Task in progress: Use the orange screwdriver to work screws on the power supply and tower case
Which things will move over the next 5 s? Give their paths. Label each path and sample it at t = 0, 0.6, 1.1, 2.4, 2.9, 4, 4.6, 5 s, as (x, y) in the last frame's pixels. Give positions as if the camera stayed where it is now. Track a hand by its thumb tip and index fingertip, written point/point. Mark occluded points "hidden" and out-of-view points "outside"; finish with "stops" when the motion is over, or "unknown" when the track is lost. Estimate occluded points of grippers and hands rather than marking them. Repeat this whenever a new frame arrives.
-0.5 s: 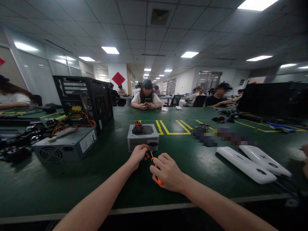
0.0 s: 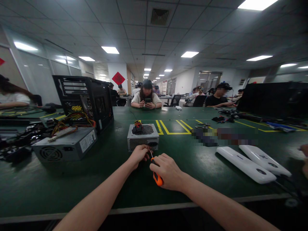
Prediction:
orange and black screwdriver: (155, 171) (161, 163) (161, 137) (156, 169) stops
right hand: (156, 174)/(153, 170) (157, 164)/(156, 163) (156, 133)/(159, 137) (153, 170)/(153, 168) (152, 171)/(152, 166) (153, 171)/(153, 166) (153, 177)/(153, 166) (152, 179)/(155, 171)

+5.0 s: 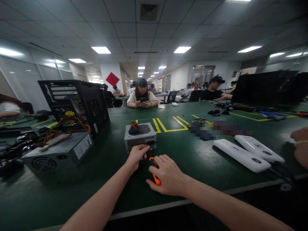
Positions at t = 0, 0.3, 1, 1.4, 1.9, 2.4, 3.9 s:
left hand: (149, 146)/(151, 148) (150, 147)/(151, 146) (149, 145)/(151, 132) (149, 145)/(150, 134) (147, 145)/(149, 134) (146, 145)/(149, 134) (146, 148)/(148, 146)
right hand: (150, 180)/(153, 171) (155, 176)/(153, 172) (151, 175)/(150, 166) (154, 174)/(154, 174) (147, 182)/(148, 167) (152, 158)/(152, 157) (155, 156)/(156, 155)

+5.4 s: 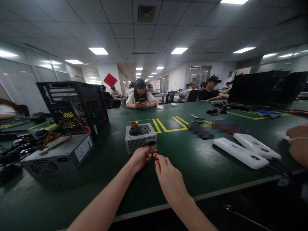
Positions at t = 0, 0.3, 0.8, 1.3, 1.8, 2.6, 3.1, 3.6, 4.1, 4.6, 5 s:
orange and black screwdriver: (157, 161) (155, 161) (154, 165) (156, 161) (154, 161) (154, 160) (167, 162) (167, 161) (166, 161) (167, 158) (166, 161)
left hand: (152, 148)/(154, 147) (151, 148)/(154, 150) (151, 148)/(153, 150) (151, 147)/(153, 150) (151, 146)/(152, 151) (153, 145)/(151, 152) (155, 150)/(157, 145) (156, 149)/(157, 145) (156, 149)/(158, 145) (154, 146)/(155, 140) (154, 144)/(155, 134)
right hand: (157, 163)/(156, 159) (157, 174)/(151, 163) (152, 171)/(152, 162) (156, 169)/(153, 166) (155, 171)/(151, 164) (154, 170)/(150, 163) (169, 165)/(165, 160) (167, 164)/(163, 160) (164, 163)/(163, 158) (167, 159)/(164, 157) (167, 162)/(164, 161)

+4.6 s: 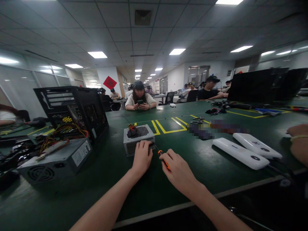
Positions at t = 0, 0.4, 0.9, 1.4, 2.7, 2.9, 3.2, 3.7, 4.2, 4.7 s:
orange and black screwdriver: (164, 160) (164, 164) (159, 170) (159, 171) (159, 169) (162, 167) (161, 167) (163, 164) stops
left hand: (152, 149)/(153, 143) (152, 146)/(152, 136) (149, 154)/(153, 152) (153, 155)/(155, 154) (152, 152)/(154, 148) (153, 153)/(155, 149) (153, 152)/(155, 149) (152, 152)/(154, 149) (152, 152)/(154, 148) (151, 151)/(154, 147)
right hand: (165, 162)/(161, 159) (165, 165)/(161, 164) (160, 171)/(158, 172) (158, 172)/(156, 172) (158, 171)/(155, 167) (160, 168)/(158, 162) (159, 168)/(157, 160) (160, 165)/(160, 159) (162, 164)/(161, 159) (163, 164)/(162, 161)

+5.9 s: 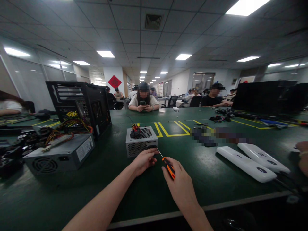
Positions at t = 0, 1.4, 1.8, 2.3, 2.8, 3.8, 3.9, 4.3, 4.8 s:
orange and black screwdriver: (168, 167) (171, 167) (161, 168) (157, 167) (156, 165) (157, 166) (158, 164) (159, 162) (160, 163)
right hand: (168, 168)/(166, 161) (170, 170)/(168, 164) (163, 170)/(158, 164) (158, 168)/(154, 165) (159, 168)/(153, 162) (157, 167)/(154, 165) (155, 164)/(155, 162) (157, 162)/(157, 160) (160, 163)/(158, 161)

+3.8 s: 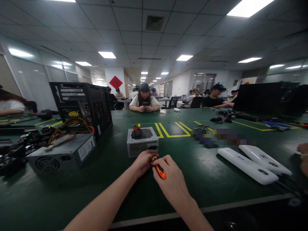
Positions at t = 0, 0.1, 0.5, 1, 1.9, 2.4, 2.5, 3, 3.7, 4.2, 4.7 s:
orange and black screwdriver: (158, 167) (159, 165) (160, 162) (161, 163) (158, 166) (157, 163) (157, 162) (157, 162) (172, 167) (164, 127) (155, 125)
left hand: (155, 157)/(156, 152) (155, 157)/(156, 151) (154, 156)/(157, 151) (154, 156)/(156, 151) (154, 155)/(155, 152) (153, 155)/(155, 152) (153, 155)/(155, 152) (153, 154)/(155, 151) (154, 154)/(156, 150) (156, 152)/(157, 151) (146, 145)/(152, 148)
right hand: (158, 168)/(155, 165) (156, 165)/(156, 162) (158, 162)/(158, 160) (161, 163)/(159, 162) (156, 168)/(157, 164) (160, 168)/(157, 165) (161, 170)/(156, 167) (160, 168)/(156, 165) (171, 168)/(168, 164) (163, 126)/(163, 127) (152, 127)/(153, 126)

